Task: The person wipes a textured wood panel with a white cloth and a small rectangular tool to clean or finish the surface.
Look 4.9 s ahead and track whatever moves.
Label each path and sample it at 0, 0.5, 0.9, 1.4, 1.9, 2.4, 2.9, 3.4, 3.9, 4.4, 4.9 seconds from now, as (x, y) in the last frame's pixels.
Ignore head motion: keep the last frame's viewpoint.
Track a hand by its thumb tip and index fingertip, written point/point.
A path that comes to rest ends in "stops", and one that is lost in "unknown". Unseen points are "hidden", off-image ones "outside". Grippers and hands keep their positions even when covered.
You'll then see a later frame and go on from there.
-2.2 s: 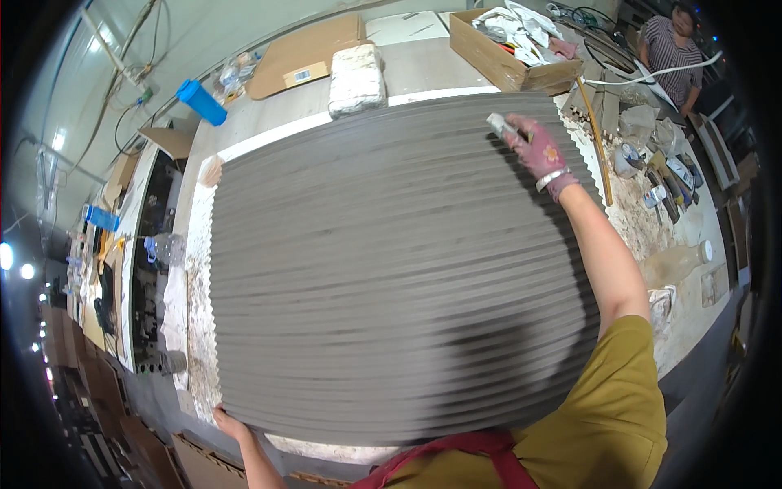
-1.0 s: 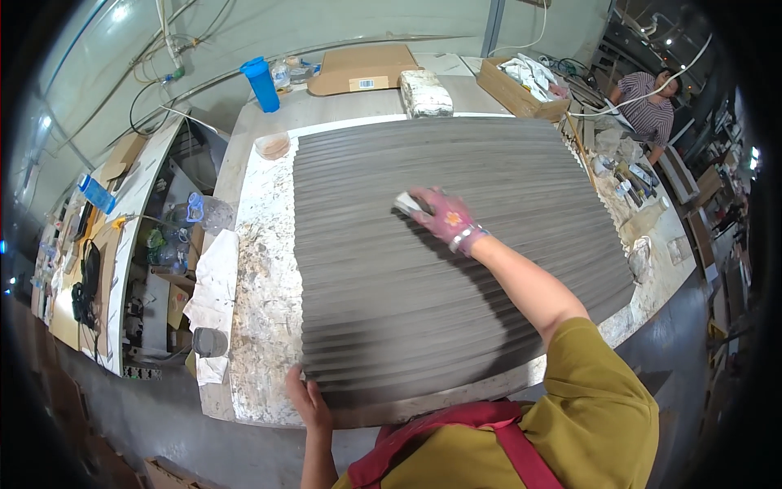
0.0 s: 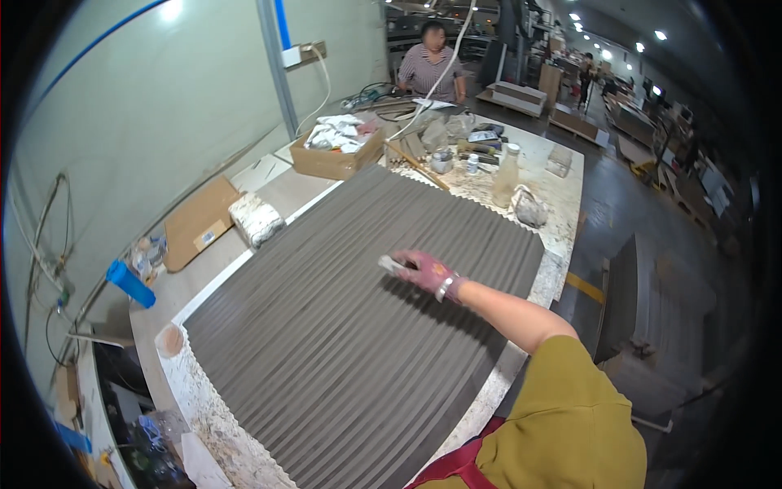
small grey sanding block: (391, 264) (448, 282) (474, 273) (479, 262) (486, 261) (501, 263) (493, 270) (450, 260) (234, 368) (303, 259) (345, 219)
right hand: (398, 273)/(391, 258) (456, 291)/(447, 270) (483, 282)/(471, 265) (491, 271)/(475, 267) (496, 269)/(481, 262) (512, 272)/(494, 267) (505, 277)/(489, 275) (462, 270)/(450, 253) (242, 368)/(234, 359) (315, 265)/(306, 253) (349, 227)/(348, 217)

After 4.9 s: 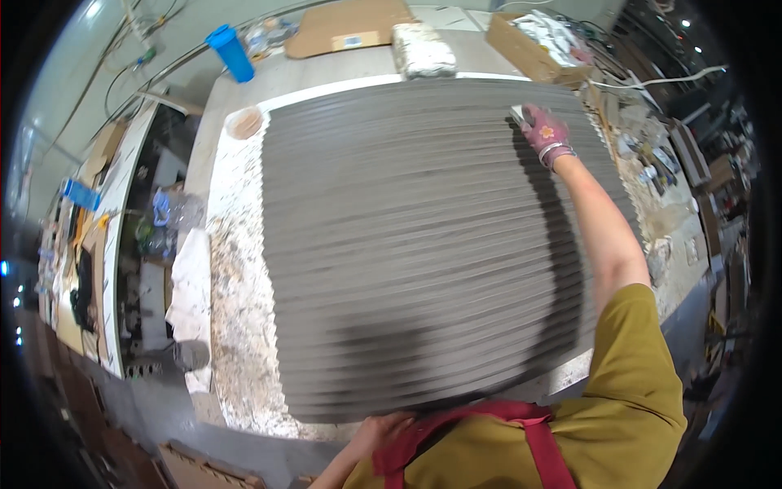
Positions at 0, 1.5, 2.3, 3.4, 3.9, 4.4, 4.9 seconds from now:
small grey sanding block: (519, 115) (487, 98) (192, 313) hidden hidden hidden hidden
stained white cloth: (660, 260) (660, 260) hidden (643, 250) (527, 285) (648, 252) (642, 237)
small thin dark scraper blade: hidden hidden hidden (474, 389) (504, 389) stops
left hand: (411, 422)/(411, 415) (410, 420)/(409, 415) (368, 444)/(374, 424) (471, 389)/(471, 395) (504, 385)/(501, 385) (498, 382)/(496, 387) (499, 379)/(499, 383)
right hand: (519, 126)/(523, 116) (493, 110)/(497, 99) (225, 288)/(217, 271) (647, 260)/(655, 257) (539, 341)/(532, 315) (650, 266)/(652, 250) (656, 256)/(653, 253)

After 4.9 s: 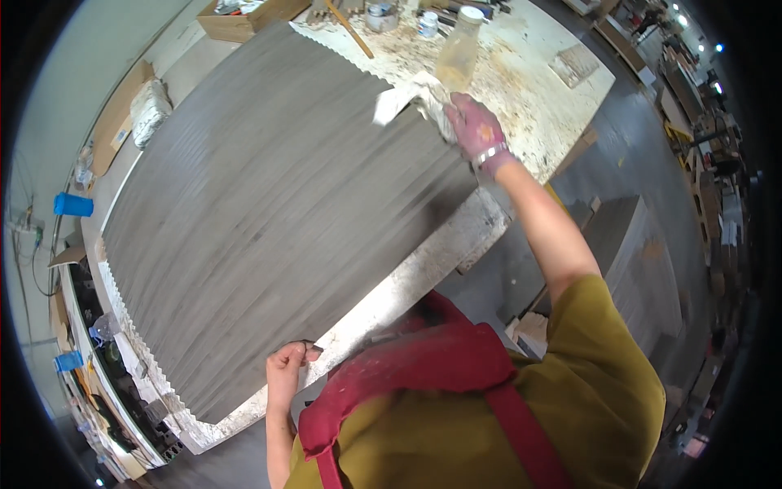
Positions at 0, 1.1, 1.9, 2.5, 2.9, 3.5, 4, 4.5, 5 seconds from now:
stained white cloth: (420, 101) (498, 105) (185, 339) (248, 264) (155, 373) (164, 342) (207, 273) (138, 308) (191, 248)
left hand: (300, 346)/(311, 347) (315, 341)/(317, 336) (230, 336)/(208, 322) (299, 285)/(288, 257) (174, 386)/(168, 378) (186, 360)/(181, 348) (261, 268)/(251, 244) (151, 292)/(141, 280) (139, 364)/(134, 357)
right hand: (445, 111)/(450, 108) (509, 102)/(503, 95) (385, 191)/(375, 166) (387, 188)/(376, 163) (382, 197)/(372, 172) (389, 197)/(377, 174) (388, 194)/(373, 173) (397, 188)/(386, 165) (243, 240)/(221, 224)

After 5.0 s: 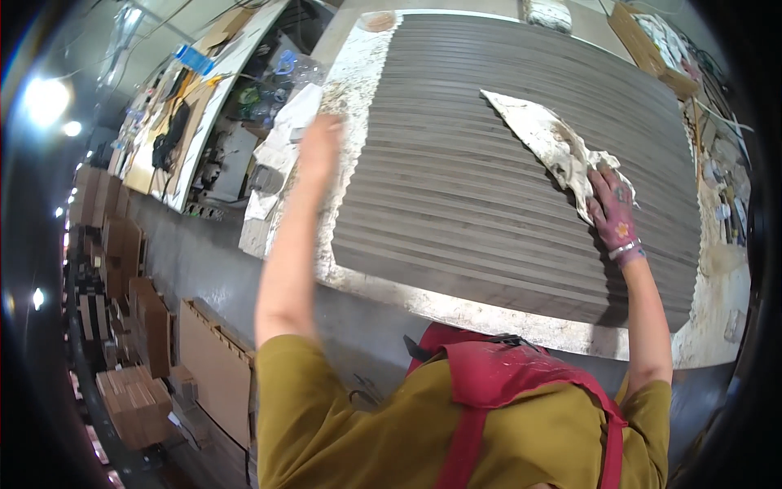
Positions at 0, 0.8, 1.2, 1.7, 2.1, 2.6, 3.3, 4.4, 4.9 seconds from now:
small grey sanding block: (299, 134) (380, 118) (570, 204) (547, 199) (514, 187) (461, 284) (309, 264) (310, 249) (445, 264)
stained white cloth: (560, 149) (656, 205) (660, 207) (662, 210) (659, 205) (656, 200) (657, 196) (658, 215) (658, 215)
left hand: (339, 130)/(339, 119) (377, 127)/(374, 108) (557, 212)/(563, 193) (537, 204)/(538, 187) (506, 192)/(500, 174) (453, 297)/(452, 276) (309, 266)/(297, 261) (299, 252)/(310, 235) (439, 278)/(432, 257)
right hand: (593, 200)/(594, 171) (656, 254)/(667, 239) (652, 252)/(665, 236) (652, 253)/(665, 236) (652, 252)/(667, 235) (656, 248)/(669, 229) (661, 254)/(675, 236) (679, 303)/(704, 296) (577, 313)/(609, 265)

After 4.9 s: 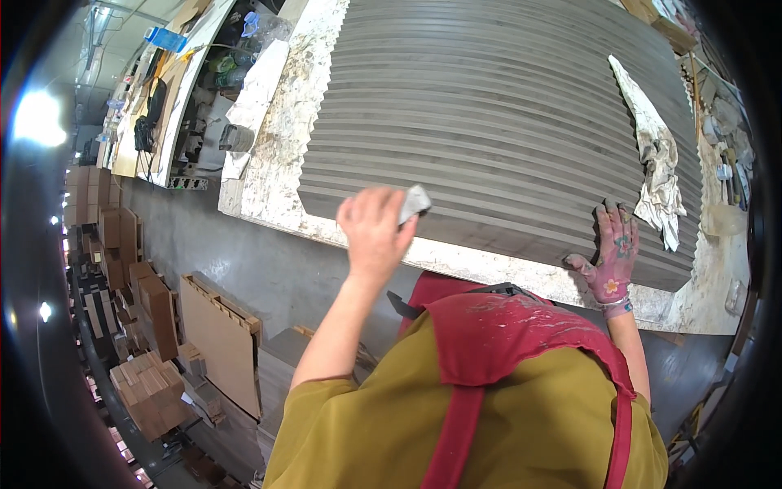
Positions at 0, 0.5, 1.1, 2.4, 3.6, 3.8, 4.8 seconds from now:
small grey sanding block: (414, 203) (418, 199) (325, 180) (335, 119) (342, 30) (408, 0) (353, 19)
stained white cloth: (656, 159) (656, 159) (656, 159) (656, 159) (652, 141) stops
left hand: (409, 218)/(399, 196) (410, 217)/(411, 190) (321, 199)/(318, 175) (333, 131)/(325, 114) (344, 37)/(340, 26) (408, 8)/outside (352, 26)/(346, 12)
right hand: (568, 260)/(603, 208) (566, 260)/(603, 207) (567, 260)/(601, 211) (565, 257)/(597, 214) (658, 186)/(674, 171) stops

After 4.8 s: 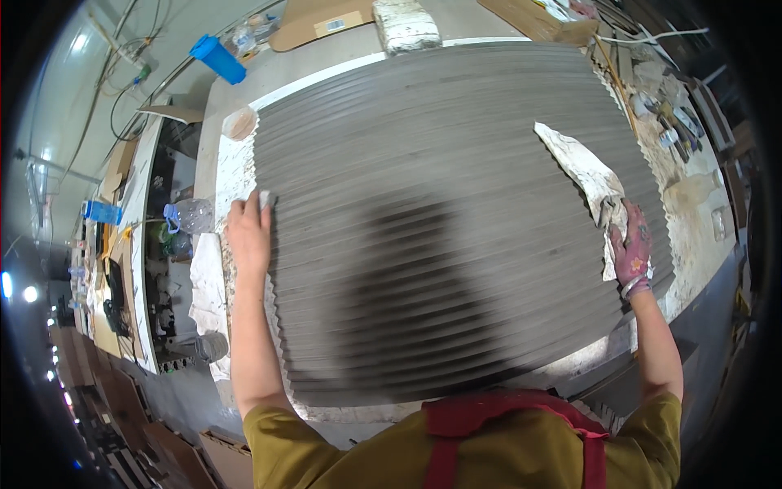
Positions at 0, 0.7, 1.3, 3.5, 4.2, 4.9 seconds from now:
small grey sanding block: (265, 200) (269, 213) (380, 168) (218, 256) hidden hidden
stained white cloth: (599, 189) (595, 190) (597, 193) (600, 184) (598, 181) (660, 184)
left hand: (268, 209)/(255, 193) (275, 217)/(267, 199) (373, 182)/(371, 163) (219, 256)/(209, 252) (368, 345)/(338, 314) (513, 342)/(497, 298)
right hand: (615, 228)/(628, 202) (611, 229)/(626, 203) (611, 230)/(622, 211) (620, 218)/(629, 197) (597, 215)/(592, 200) (655, 185)/(651, 174)

